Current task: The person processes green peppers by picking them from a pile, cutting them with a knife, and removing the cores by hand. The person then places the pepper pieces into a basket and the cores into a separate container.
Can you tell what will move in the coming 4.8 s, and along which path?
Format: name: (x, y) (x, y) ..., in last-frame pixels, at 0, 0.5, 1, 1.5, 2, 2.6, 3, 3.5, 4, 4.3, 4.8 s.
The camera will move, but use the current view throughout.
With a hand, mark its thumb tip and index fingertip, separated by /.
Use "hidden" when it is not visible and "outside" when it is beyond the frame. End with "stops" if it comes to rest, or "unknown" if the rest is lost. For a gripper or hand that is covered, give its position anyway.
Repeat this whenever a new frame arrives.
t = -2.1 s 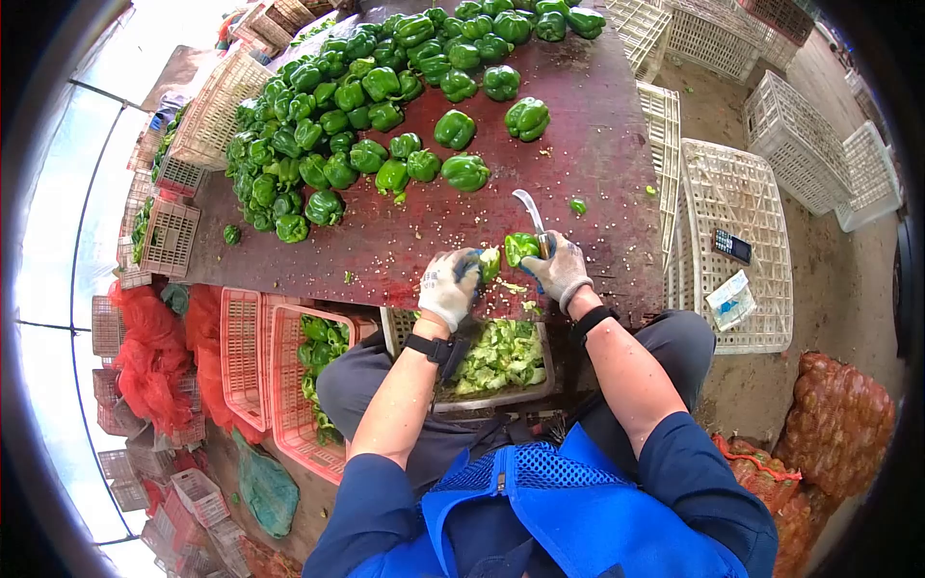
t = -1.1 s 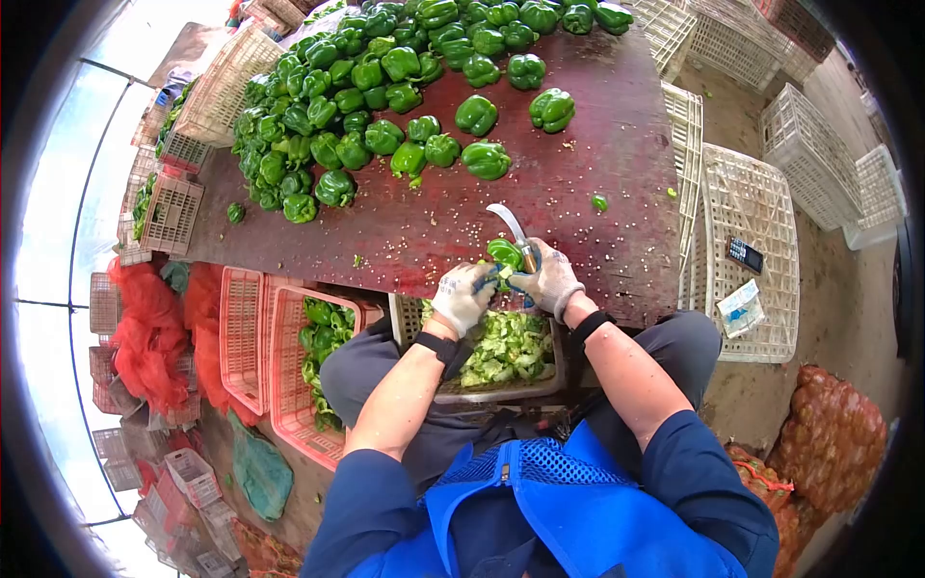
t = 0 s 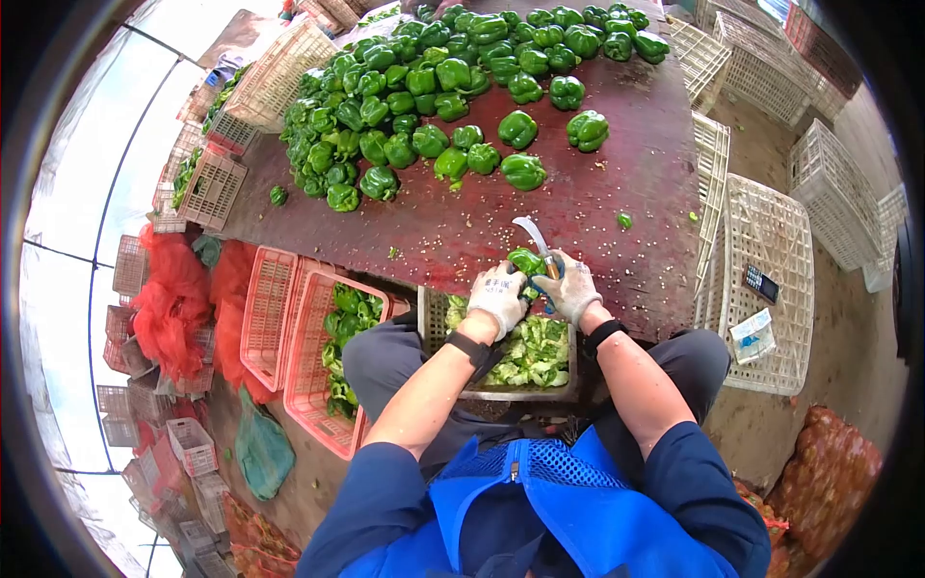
curved knife: (542, 246) (535, 250) (546, 242) (573, 233) (582, 230) (557, 250) (555, 260) (556, 278) (554, 303) (578, 279) (550, 247)
split green pepper: (526, 266) (520, 279) (322, 289) hidden hidden hidden hidden hidden hidden hidden hidden
green bell pepper: (523, 172) (523, 172) (523, 172) (523, 172) (542, 224) (537, 242) (540, 243) (538, 249) (534, 252) (530, 254) (526, 269)
left hand: (522, 299)/(520, 284) (523, 269)/(515, 251) (332, 295)/(319, 276) (502, 171)/(478, 161) (543, 239)/(541, 201) (546, 253)/(523, 215) (546, 252)/(530, 215) (541, 248)/(534, 221) (531, 245)/(525, 225) (523, 246)/(521, 225) (525, 276)/(523, 248)
right hand: (535, 279)/(545, 258) (540, 279)/(538, 264) (543, 271)/(542, 258) (564, 254)/(566, 252) (585, 243)/(578, 244) (559, 255)/(559, 248) (559, 265)/(558, 254) (555, 291)/(560, 274) (561, 321)/(560, 306) (569, 299)/(573, 302) (541, 274)/(553, 263)

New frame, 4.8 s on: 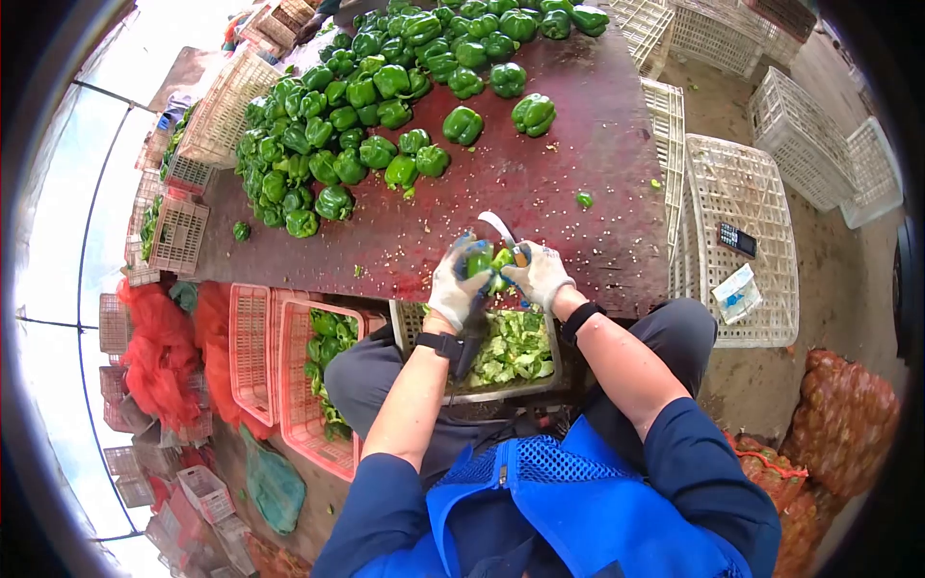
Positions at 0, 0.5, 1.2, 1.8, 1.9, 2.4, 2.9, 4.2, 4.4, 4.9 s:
curved knife: (510, 240) (505, 248) (500, 257) (499, 252) (502, 252) (516, 226) (492, 242) (501, 238) (521, 224) (527, 224)
green bell pepper: (490, 266) (471, 274) (470, 266) (466, 263) (468, 266) (474, 254) (483, 262) (479, 263) (489, 262) (501, 264)
left hand: (489, 273)/(482, 246) (440, 266)/(437, 248) (482, 315)/(483, 288) (481, 294)/(480, 271) (474, 292)/(477, 279) (443, 278)/(450, 251) (486, 288)/(483, 250) (468, 304)/(476, 281) (463, 298)/(457, 266) (506, 268)/(488, 242)
right hand: (505, 269)/(516, 256) (496, 276)/(512, 258) (496, 290)/(505, 264) (497, 284)/(505, 267) (500, 283)/(507, 266) (515, 261)/(521, 234) (494, 278)/(503, 248) (499, 270)/(505, 247) (514, 251)/(520, 236) (522, 251)/(522, 240)

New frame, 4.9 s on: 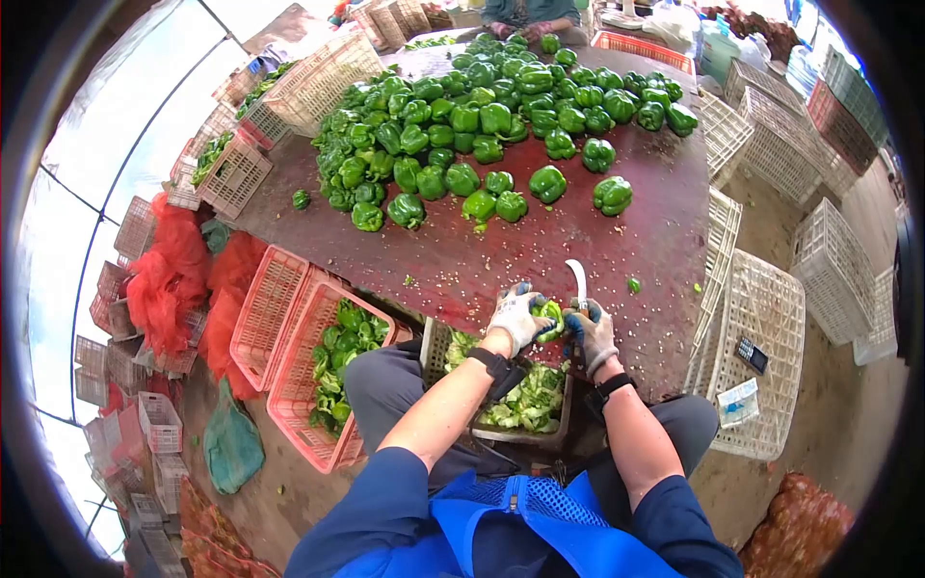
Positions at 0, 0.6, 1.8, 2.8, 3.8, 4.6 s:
curved knife: (581, 292) (582, 289) (661, 189) (544, 146) (542, 174) (633, 229)
green bell pepper: (546, 319) (507, 313) hidden hidden hidden hidden
green bell pepper: (406, 211) (406, 211) (406, 211) (420, 214) (463, 254) (454, 304)
green bell pepper: hidden hidden (417, 142) (450, 167) (490, 218) (500, 230)
green bell pepper: (611, 195) (611, 195) (611, 195) (557, 218) (583, 264) (588, 265)
green bell pepper: (548, 184) (548, 184) (548, 184) (528, 212) (539, 264) (549, 270)
green bell pepper: (598, 155) (598, 155) (598, 155) (525, 162) (552, 218) (577, 230)
small green bell pepper: (510, 207) (510, 207) (510, 207) (490, 223) (503, 270) (591, 315)
green bell pepper: (478, 207) (478, 207) (478, 207) (474, 213) (495, 251) (498, 271)
light green bell pepper: (367, 217) (367, 217) (367, 217) (389, 225) (433, 235) (451, 256)
bunch of green peppers: (451, 150) (451, 150) (451, 150) (448, 168) (478, 190) (493, 200)
left hand: (550, 324)/(541, 297) (500, 303)/(502, 295) (329, 209)/(317, 211) (377, 181)/(385, 178) (445, 187)/(443, 165) (450, 269)/(443, 256)
right hand: (570, 314)/(571, 304) (570, 309)/(572, 293) (651, 196)/(654, 193) (539, 156)/(534, 149) (542, 184)/(537, 176) (624, 247)/(626, 234)

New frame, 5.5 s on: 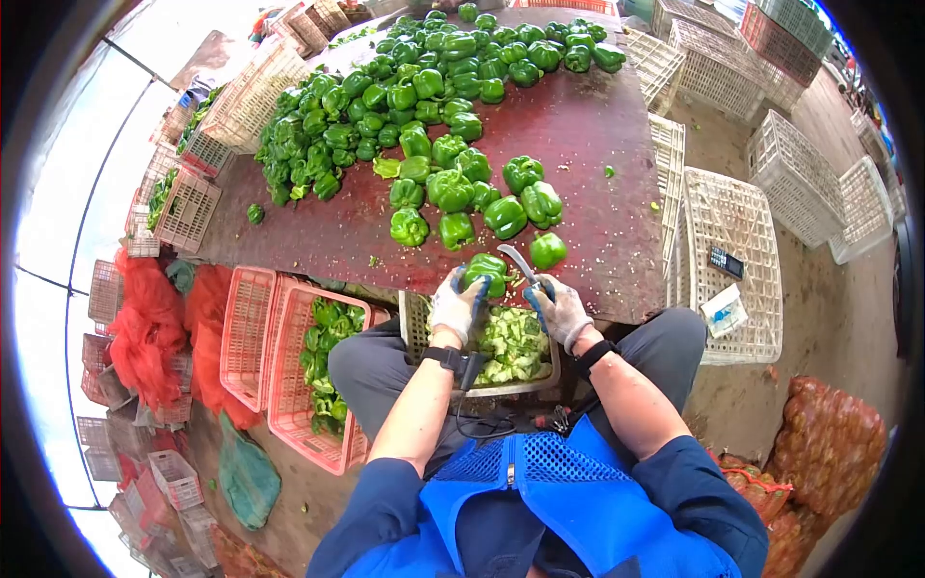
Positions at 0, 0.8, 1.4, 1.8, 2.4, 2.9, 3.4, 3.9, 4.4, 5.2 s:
curved knife: (528, 273) (522, 268) (522, 275) (526, 300) (543, 267) (563, 244) (557, 248) (557, 249) (572, 244) (558, 249)
green bell pepper: (484, 275) (495, 272) (501, 273) (502, 269) (515, 292) (513, 279) (514, 270) (515, 271) (519, 270) (536, 276)
left hand: (480, 282)/(463, 265) (501, 267)/(488, 259) (498, 266)/(484, 259) (505, 263)/(490, 256) (519, 300)/(512, 273) (496, 262)/(493, 242) (540, 303)/(527, 269) (536, 295)/(534, 273) (534, 302)/(533, 283) (552, 292)/(545, 280)
right hand: (528, 291)/(532, 284) (526, 275)/(531, 277) (523, 285)/(532, 289) (530, 316)/(540, 318) (525, 290)/(538, 285) (542, 268)/(543, 265) (535, 280)/(554, 265) (539, 281)/(553, 269) (550, 265)/(555, 258) (543, 267)/(551, 268)

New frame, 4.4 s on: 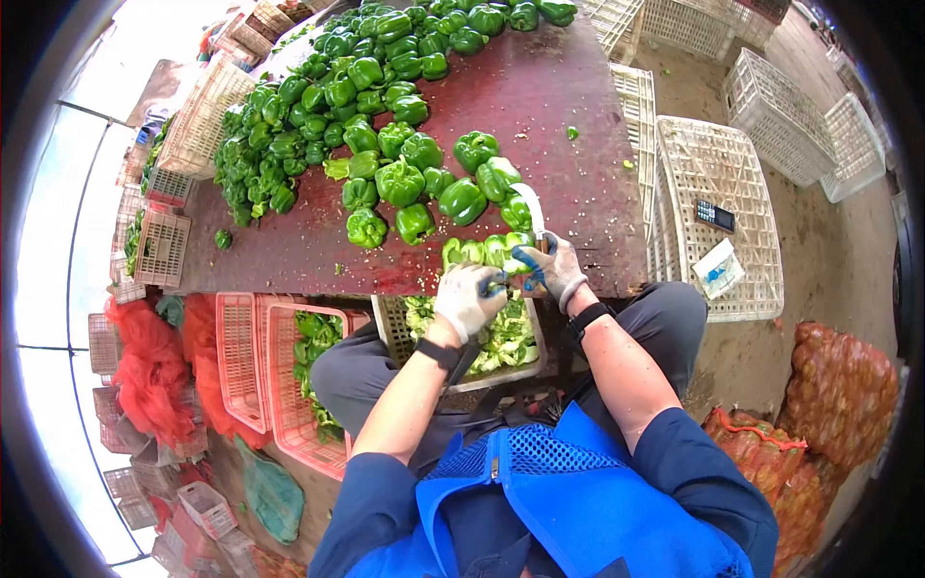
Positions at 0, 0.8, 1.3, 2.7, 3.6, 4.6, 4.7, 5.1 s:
curved knife: (538, 221) (522, 229) (517, 231) (516, 230) (506, 235) (507, 252) (493, 245) (242, 322)
green bell pepper: (488, 253) (508, 256) (506, 263) (474, 261) (486, 265) (459, 287) (448, 290) (245, 378)
left hand: (503, 293)/(499, 272) (521, 278)/(513, 266) (502, 282)/(502, 270) (450, 279)/(452, 260) (483, 285)/(477, 270) (478, 286)/(445, 252) (465, 289)/(437, 256) (257, 369)/(240, 348)
right hand: (516, 248)/(522, 238) (507, 252)/(518, 250) (502, 256)/(498, 253) (501, 266)/(504, 242) (497, 268)/(503, 247) (498, 264)/(480, 245) (483, 265)/(466, 248) (248, 357)/(247, 352)

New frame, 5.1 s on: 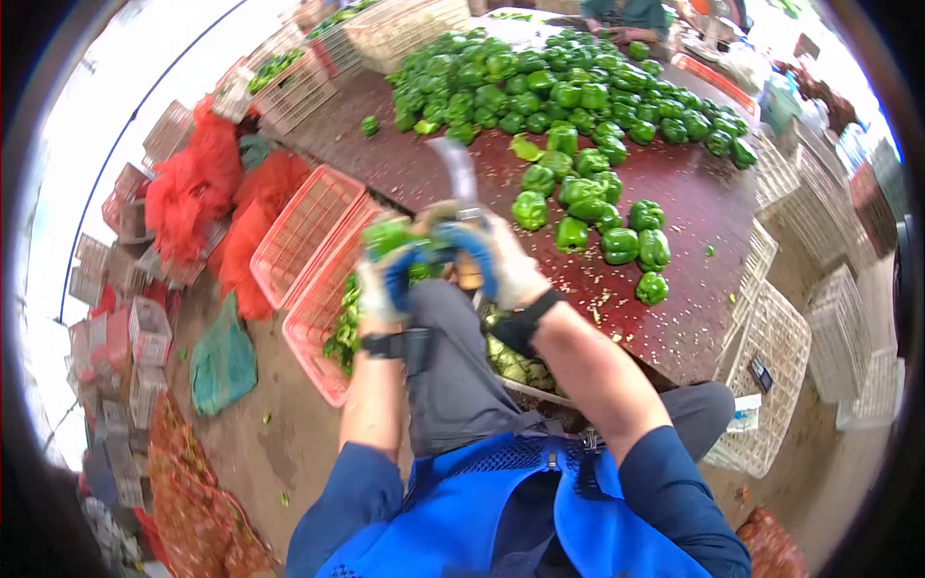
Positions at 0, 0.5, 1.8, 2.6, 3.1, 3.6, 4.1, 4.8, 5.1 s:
curved knife: (465, 195) (629, 275) (610, 297) (608, 312) (629, 298) (633, 289) (643, 291) (638, 286) (634, 270)
green bell pepper: (582, 198) (582, 198) (593, 285) (581, 272) (605, 298) (606, 304) (613, 297) (605, 284) (603, 277)
left hand: (405, 244)/(393, 216) (456, 216)/(449, 195) (602, 303)/(592, 271) (578, 264)/(572, 252) (613, 300)/(611, 283) (608, 295)/(608, 285) (595, 289)/(611, 279) (580, 304)/(592, 284) (585, 295)/(594, 268)
right hand: (449, 227)/(436, 222) (612, 301)/(611, 295) (606, 306)/(604, 316) (603, 331)/(606, 337) (607, 314)/(620, 298) (610, 312)/(622, 300) (620, 302)/(625, 304) (610, 300)/(626, 293) (598, 285)/(617, 280)

